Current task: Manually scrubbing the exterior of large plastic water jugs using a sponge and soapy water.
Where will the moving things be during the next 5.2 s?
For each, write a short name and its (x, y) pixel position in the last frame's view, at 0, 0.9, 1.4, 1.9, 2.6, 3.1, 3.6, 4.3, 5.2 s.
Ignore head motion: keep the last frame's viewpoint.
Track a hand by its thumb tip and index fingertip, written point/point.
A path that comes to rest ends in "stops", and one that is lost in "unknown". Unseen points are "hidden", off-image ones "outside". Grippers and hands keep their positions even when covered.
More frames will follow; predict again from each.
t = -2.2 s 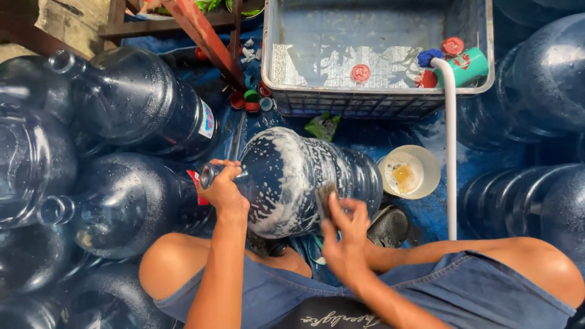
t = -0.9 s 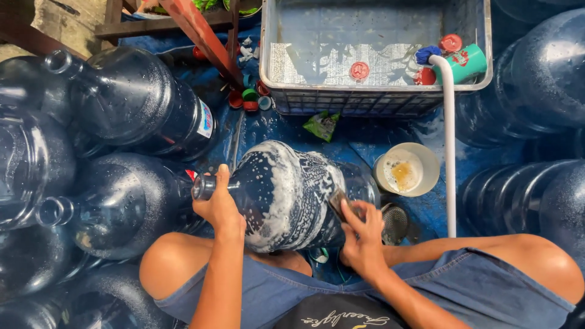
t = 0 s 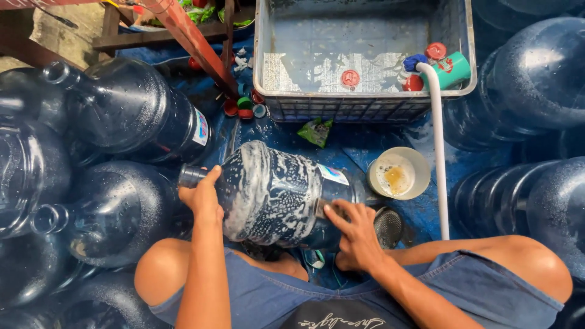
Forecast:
large blue plastic water jug: (279, 196) (285, 211) (285, 211) (285, 208) (282, 201) (287, 208) (286, 206) (288, 201) (287, 193)
small scrub brush: (326, 210) (330, 225) (339, 189) (329, 191) (329, 174) (329, 175) (334, 177) (326, 215) (322, 154)
left hand: (217, 170)/(196, 171) (221, 180)/(207, 173) (234, 188)/(213, 171) (230, 172)/(212, 168) (227, 174)/(205, 162) (228, 175)/(209, 168) (236, 183)/(215, 161) (221, 183)/(201, 179) (230, 186)/(207, 180)
right hand: (342, 226)/(322, 207) (342, 245)/(329, 223) (353, 205)/(338, 182) (352, 211)/(326, 188) (346, 192)/(329, 168) (344, 186)/(325, 169) (350, 196)/(333, 174) (320, 232)/(327, 206) (320, 167)/(320, 153)

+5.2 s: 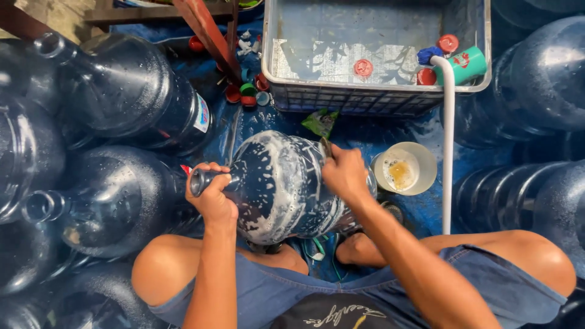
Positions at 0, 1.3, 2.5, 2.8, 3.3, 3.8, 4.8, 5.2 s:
small scrub brush: (327, 149) (405, 169) (330, 150) (334, 200) (323, 199) (324, 192) (340, 163) (343, 170)
left hand: (232, 178)/(208, 171) (229, 178)/(208, 161) (240, 164)/(217, 161) (230, 159)/(210, 159) (227, 152)/(207, 150) (242, 149)/(219, 143) (229, 153)/(208, 150) (231, 152)/(210, 147)
right hand: (324, 161)/(324, 148) (405, 178)/(408, 168) (333, 160)/(329, 147) (325, 215)/(339, 189) (332, 214)/(315, 195) (340, 211)/(321, 188) (350, 179)/(341, 155) (353, 184)/(342, 165)

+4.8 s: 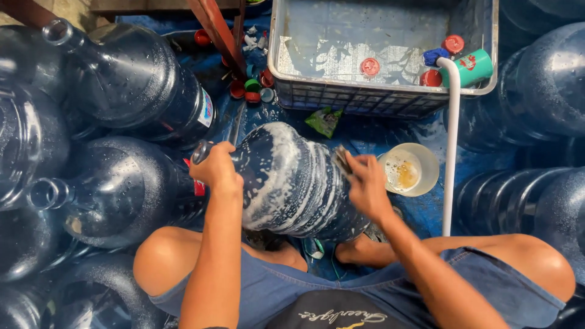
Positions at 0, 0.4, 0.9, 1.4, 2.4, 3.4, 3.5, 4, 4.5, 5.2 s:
large blue plastic water jug: (294, 183) (294, 185) (293, 181) (297, 171) (306, 182) (286, 188) (292, 187) (296, 196) (288, 195) (302, 176)
small scrub brush: (342, 162) (345, 169) (346, 169) (324, 215) (345, 200) (343, 180) (338, 212) (343, 211) (334, 223) (352, 198)
left hand: (232, 148)/(211, 145) (234, 147)/(213, 142) (238, 140)/(220, 135) (234, 133)/(215, 130) (246, 174)/(223, 158) (229, 157)/(208, 152) (224, 158)/(210, 151) (242, 167)/(221, 155) (228, 161)/(205, 155) (242, 181)/(225, 165)
right hand: (352, 178)/(343, 154) (355, 183)/(344, 163) (357, 186)/(347, 164) (332, 225)/(316, 216) (337, 213)/(350, 188) (358, 198)/(337, 175) (352, 238)/(334, 206) (362, 233)/(338, 207) (348, 243)/(327, 218) (355, 219)/(352, 189)

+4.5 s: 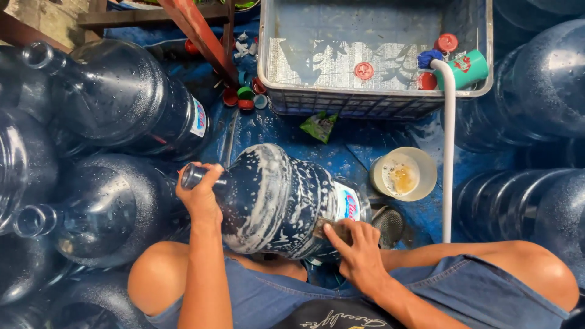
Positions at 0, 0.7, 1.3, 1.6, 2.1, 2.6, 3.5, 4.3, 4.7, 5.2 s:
large blue plastic water jug: (283, 203) (296, 184) (294, 189) (293, 192) (296, 193) (279, 191) (278, 193) (280, 197) (277, 205) (282, 205)
small scrub brush: (330, 230) (347, 205) (338, 152) (327, 145) (402, 174) (356, 174) (348, 183) (316, 153) (346, 188) (347, 181)
left hand: (223, 170)/(200, 165) (236, 191)/(218, 176) (250, 200)/(226, 187) (250, 198)/(227, 185) (240, 201)/(223, 178) (211, 172)/(191, 169) (216, 193)/(189, 179) (222, 171)/(197, 169) (222, 179)/(198, 173) (230, 186)/(204, 177)
right hand: (344, 249)/(322, 225) (350, 226)/(347, 196) (342, 167)/(338, 146) (335, 158)/(328, 141) (403, 183)/(406, 171) (364, 187)/(365, 167) (347, 200)/(348, 179) (325, 159)/(318, 150) (349, 198)/(348, 183) (350, 186)/(344, 178)

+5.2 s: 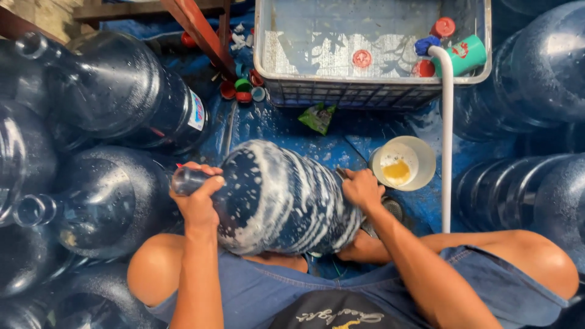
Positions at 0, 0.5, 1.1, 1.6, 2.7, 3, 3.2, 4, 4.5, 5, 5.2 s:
large blue plastic water jug: (279, 199) (272, 183) (269, 183) (270, 182) (274, 182) (275, 185) (278, 186) (279, 181) (277, 178) (288, 178) (289, 180)
small scrub brush: (344, 175) (353, 198) (355, 205) (345, 214) (369, 164) (345, 177) (334, 154) (335, 210) (338, 203) (352, 186) (342, 144)
left hand: (226, 181)/(199, 173) (202, 159)/(183, 157) (191, 160)/(173, 160) (185, 163)/(172, 160) (188, 160)/(172, 166) (205, 171)/(184, 170) (213, 169)/(192, 166) (196, 163)/(179, 165) (198, 164)/(181, 166) (227, 183)/(202, 174) (228, 177)/(208, 167)
right hand: (347, 179)/(341, 172) (354, 218)/(351, 196) (357, 221)/(356, 200) (351, 235)/(344, 210) (371, 175)/(375, 160) (346, 195)/(340, 179) (342, 165)/(334, 149) (341, 226)/(330, 209) (334, 217)/(336, 199) (349, 200)/(351, 181) (353, 157)/(343, 141)

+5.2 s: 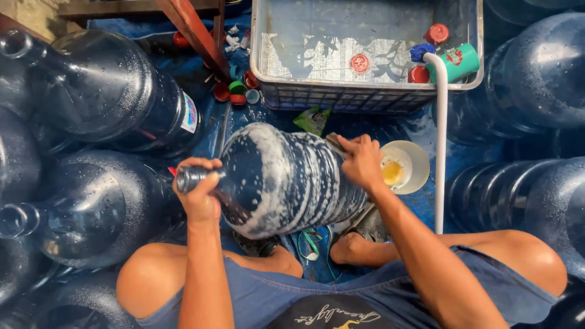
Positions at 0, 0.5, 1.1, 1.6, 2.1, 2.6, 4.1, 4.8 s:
large blue plastic water jug: (283, 180) (277, 180) (271, 177) (270, 175) (277, 181) (341, 206) (279, 166) (281, 162)
small scrub brush: (336, 143) (336, 155) (342, 156) (338, 165) (351, 147) (436, 127) (385, 164) (352, 160)
left hand: (222, 177)/(200, 167) (215, 162)/(194, 159) (202, 159)/(182, 157) (197, 159)/(177, 157) (205, 170)/(183, 161) (229, 178)/(234, 175) (296, 181)/(245, 136) (290, 141)/(251, 99)
right hand: (347, 156)/(337, 140) (342, 170)/(339, 149) (348, 174)/(342, 153) (345, 182)/(336, 161) (362, 157)/(346, 141) (451, 141)/(440, 123) (389, 173)/(382, 163) (349, 172)/(356, 148)

